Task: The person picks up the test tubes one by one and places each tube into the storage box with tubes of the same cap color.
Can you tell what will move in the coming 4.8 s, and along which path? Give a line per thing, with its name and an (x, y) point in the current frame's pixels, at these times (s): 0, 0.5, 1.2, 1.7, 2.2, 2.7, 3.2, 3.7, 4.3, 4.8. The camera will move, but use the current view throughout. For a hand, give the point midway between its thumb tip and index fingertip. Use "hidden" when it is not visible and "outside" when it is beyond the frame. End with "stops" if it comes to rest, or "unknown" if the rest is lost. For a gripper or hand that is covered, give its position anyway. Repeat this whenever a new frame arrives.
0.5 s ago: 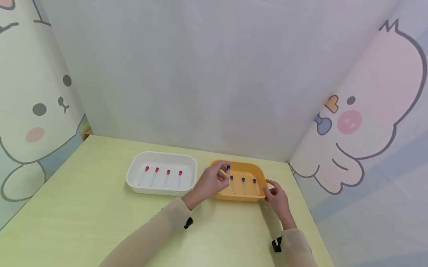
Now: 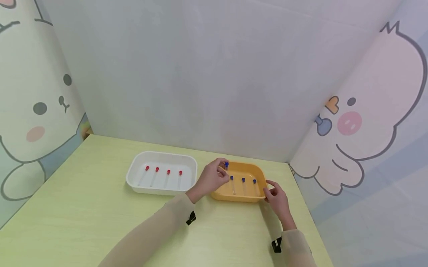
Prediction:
test tube with blue cap: (226, 169) (225, 171) (224, 178) (224, 181) (225, 182) hidden hidden hidden hidden hidden
left hand: (229, 172) (228, 172) (226, 180) (225, 184) (227, 181) (232, 190) (230, 188) (225, 184) stops

